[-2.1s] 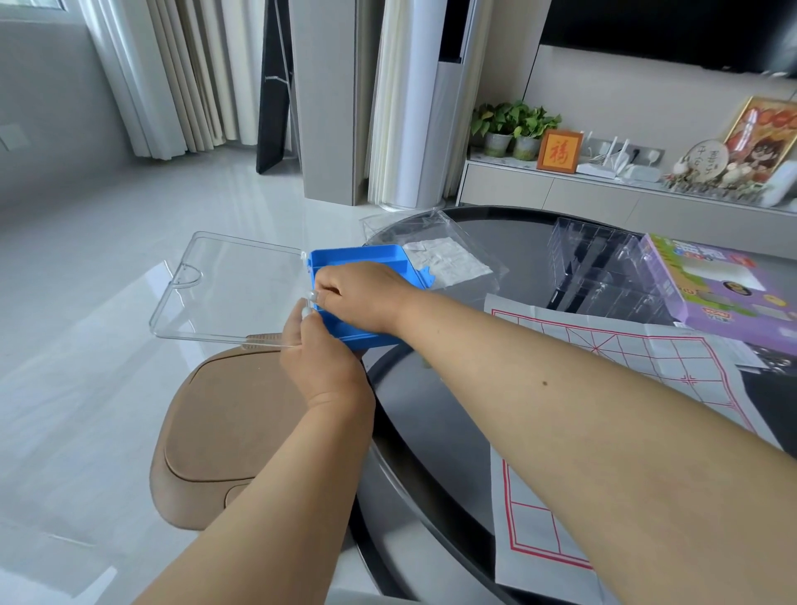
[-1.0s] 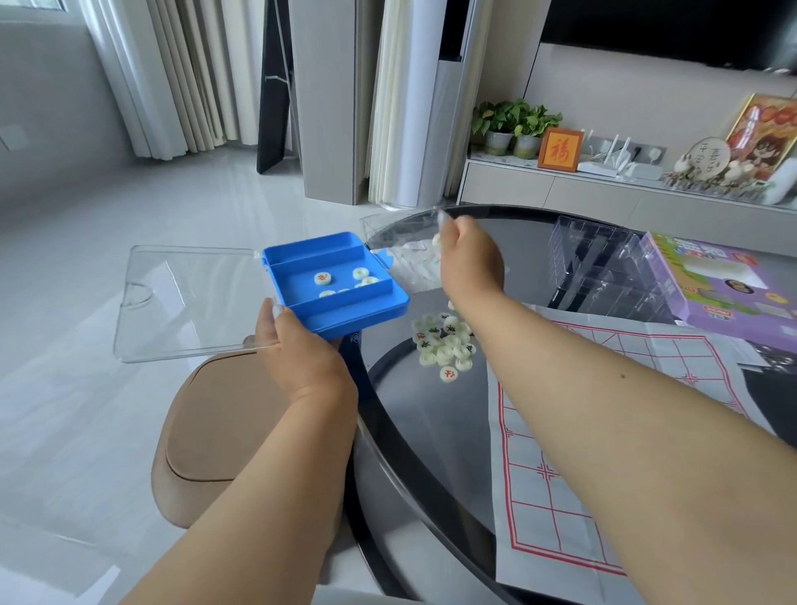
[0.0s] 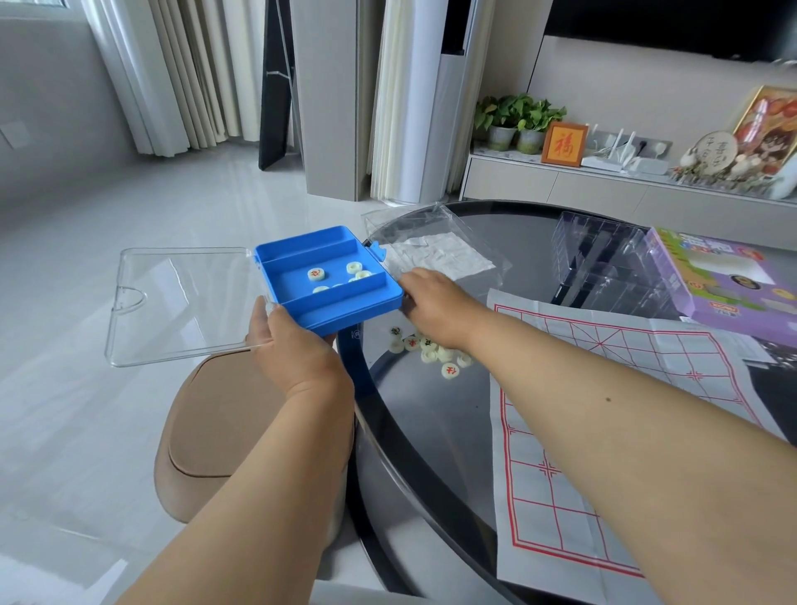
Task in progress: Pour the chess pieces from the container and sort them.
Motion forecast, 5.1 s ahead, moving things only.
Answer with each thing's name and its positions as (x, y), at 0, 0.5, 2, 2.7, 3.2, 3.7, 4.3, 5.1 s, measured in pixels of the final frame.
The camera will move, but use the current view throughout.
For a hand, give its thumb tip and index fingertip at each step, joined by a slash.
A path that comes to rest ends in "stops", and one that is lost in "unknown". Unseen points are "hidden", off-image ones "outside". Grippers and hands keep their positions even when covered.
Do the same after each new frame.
blue plastic box with clear lid: (327, 279) (338, 274) (353, 288) (364, 285) (372, 283) (354, 285) (349, 292) (352, 292)
handful of white chess pieces: hidden hidden hidden hidden (348, 289) (450, 299) hidden hidden
left hand: (277, 308)/(263, 294) (295, 299)/(286, 279) (307, 308)/(303, 287) (315, 305)/(313, 278) (323, 303)/(318, 281) (302, 305)/(293, 288) (301, 316)/(290, 300) (302, 314)/(291, 299)
right hand: (399, 297)/(403, 302) (390, 271)/(386, 263) (292, 277)/(325, 302) (299, 277)/(335, 284) (328, 267)/(340, 274) (447, 278)/(448, 291) (422, 297)/(433, 307) (490, 243)/(451, 274)

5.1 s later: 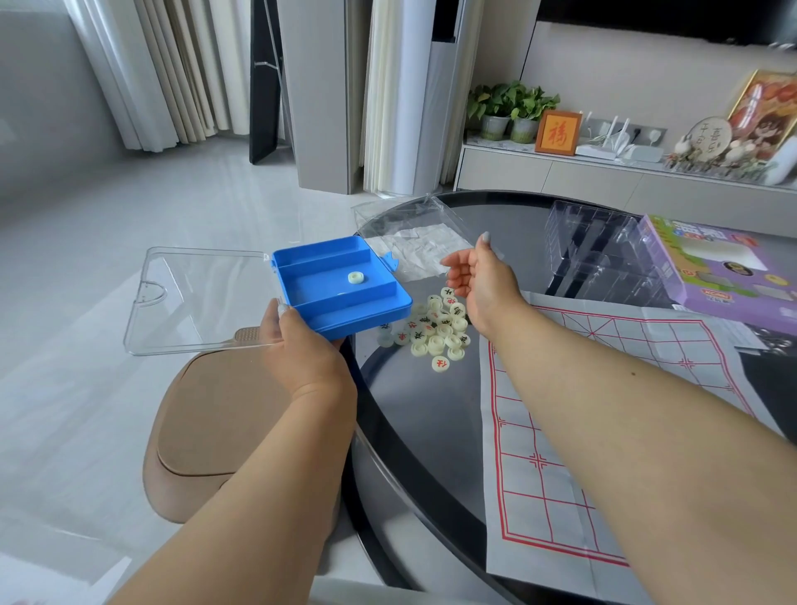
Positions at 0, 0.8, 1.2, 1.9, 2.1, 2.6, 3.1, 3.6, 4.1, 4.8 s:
blue plastic box with clear lid: (340, 286) (352, 274) (362, 281) (389, 289) (389, 283) (349, 262) (298, 262) (298, 263) (304, 262) (379, 242)
round white chess piece: (356, 277) hidden hidden (346, 289) (353, 283) (430, 202) hidden hidden hidden hidden
left hand: (288, 309)/(278, 293) (303, 299)/(296, 277) (309, 303)/(300, 280) (320, 299)/(320, 279) (319, 295)/(320, 274) (294, 292)/(280, 268) (250, 294)/(236, 281) (248, 296)/(235, 283) (253, 296)/(241, 281) (323, 259)/(320, 244)
right hand: (481, 233)/(441, 266) (327, 267)/(348, 283) (316, 292)/(316, 280) (331, 303)/(346, 290) (337, 301)/(349, 285) (424, 185)/(426, 189) (399, 303)/(392, 300) (411, 294)/(388, 293) (401, 313)/(394, 311) (421, 265)/(411, 262)

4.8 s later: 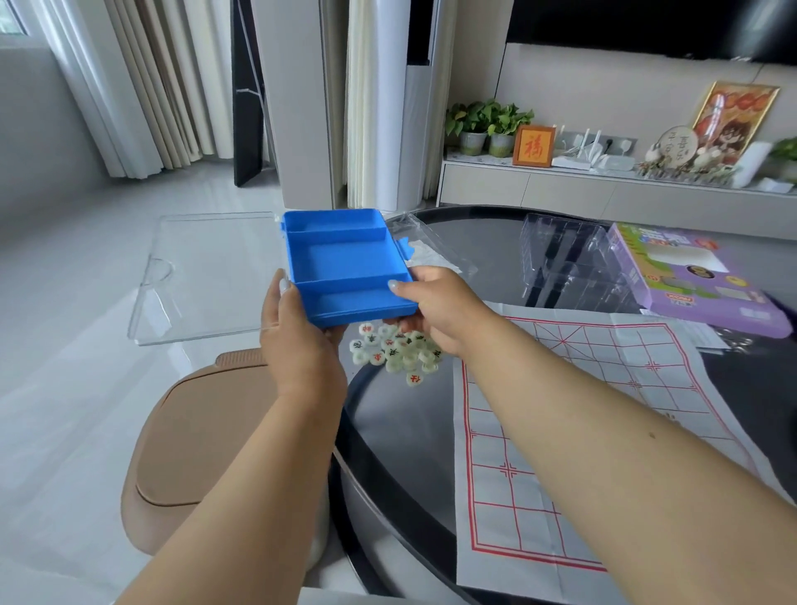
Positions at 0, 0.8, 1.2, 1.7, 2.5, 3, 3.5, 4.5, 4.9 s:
blue plastic box with clear lid: (349, 264) (482, 224) (485, 236) (486, 242) (481, 251) stops
white chess piece with red character: hidden hidden hidden hidden hidden (430, 363) (430, 367) (416, 386) (431, 395)
left hand: (292, 284)/(289, 269) (439, 218)/(441, 226) (451, 229)/(453, 243) (423, 231)/(421, 234) (371, 382)/(372, 357) (396, 377)/(392, 362) (384, 363)/(372, 367) (388, 365)/(384, 361) (373, 355)/(356, 380)
right hand: (389, 285)/(380, 282) (521, 230)/(519, 237) (530, 265)/(533, 257) (529, 265)/(526, 259) (432, 366)/(413, 342) (443, 369)/(426, 354) (438, 357)/(436, 365) (414, 378)/(411, 367) (423, 362)/(425, 373)

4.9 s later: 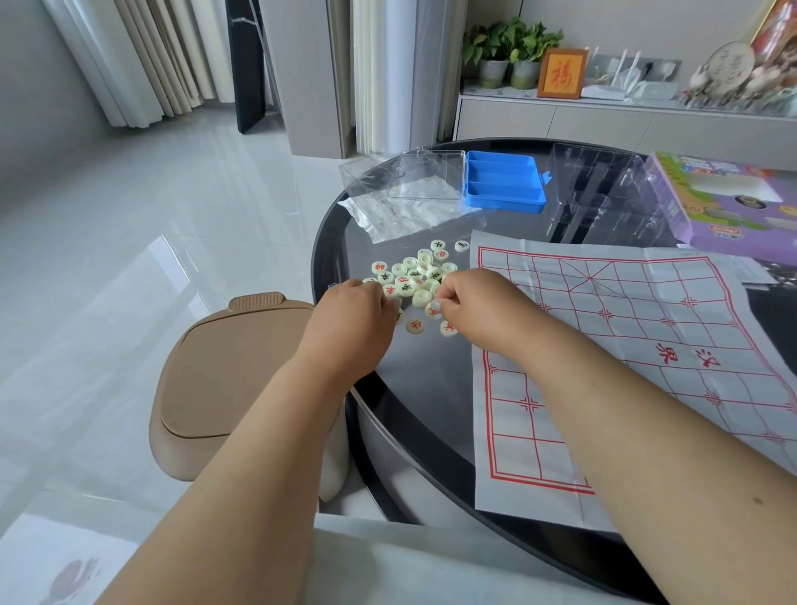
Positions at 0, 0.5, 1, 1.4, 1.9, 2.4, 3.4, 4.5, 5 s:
white chess piece with red character: hidden (427, 288) (431, 295) (442, 312) stops
left hand: (388, 291)/(371, 316) (364, 296)/(351, 282) (378, 285)/(367, 289) (376, 288)/(370, 295) (375, 288)/(381, 275) (396, 293)/(393, 277) (386, 299)/(377, 289) (394, 280)/(401, 262) (360, 265)/(373, 263)
right hand: (441, 298)/(443, 311) (425, 291)/(422, 280) (445, 282)/(440, 291) (451, 287)/(443, 293) (394, 286)/(404, 291) (405, 286)/(414, 303) (437, 292)/(433, 285) (438, 278)/(442, 287) (419, 275)/(415, 266)

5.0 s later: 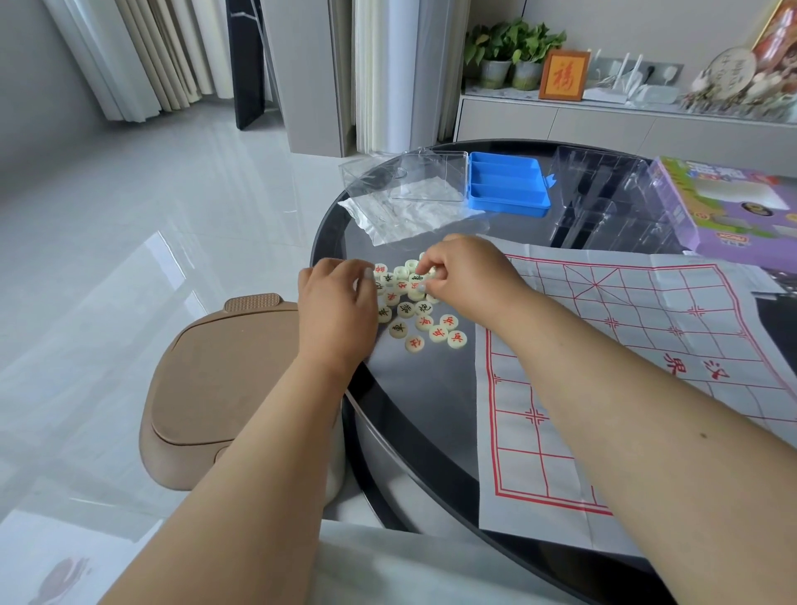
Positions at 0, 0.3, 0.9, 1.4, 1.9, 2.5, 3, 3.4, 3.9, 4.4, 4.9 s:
left hand: (360, 269)/(374, 267) (347, 261)/(361, 277) (358, 262)/(374, 276) (391, 266)/(395, 293) (383, 262)/(393, 289) (373, 260)/(382, 290) (371, 259)/(376, 298) (372, 257)/(374, 293) stops
right hand: (421, 280)/(417, 270) (410, 285)/(410, 281) (429, 281)/(410, 274) (412, 299)/(408, 299) (416, 293)/(414, 283) (463, 268)/(454, 262) (455, 270)/(446, 266) (445, 281)/(442, 275) (443, 280)/(442, 287) (442, 268)/(438, 268) (465, 245)/(461, 248)

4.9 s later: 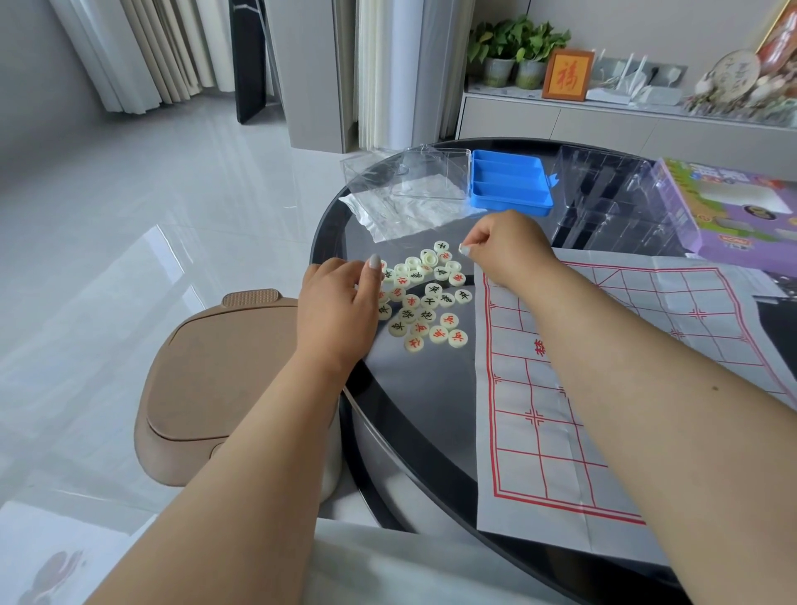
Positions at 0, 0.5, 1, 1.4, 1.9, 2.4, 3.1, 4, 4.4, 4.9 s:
left hand: (369, 253)/(373, 288) (369, 252)/(368, 292) (368, 253)/(370, 287) (369, 252)/(367, 287) (368, 252)/(368, 289) (368, 251)/(366, 287) (339, 252)/(353, 285) (338, 253)/(358, 285) (338, 252)/(358, 285) (341, 253)/(365, 285)
right hand: (466, 243)/(462, 247) (456, 264)/(454, 263) (452, 282)/(452, 270) (471, 265)/(454, 267) (437, 265)/(432, 256) (462, 260)/(439, 265) (413, 258)/(403, 254) (410, 269)/(392, 264) (396, 259)/(398, 261) (415, 246)/(410, 253)

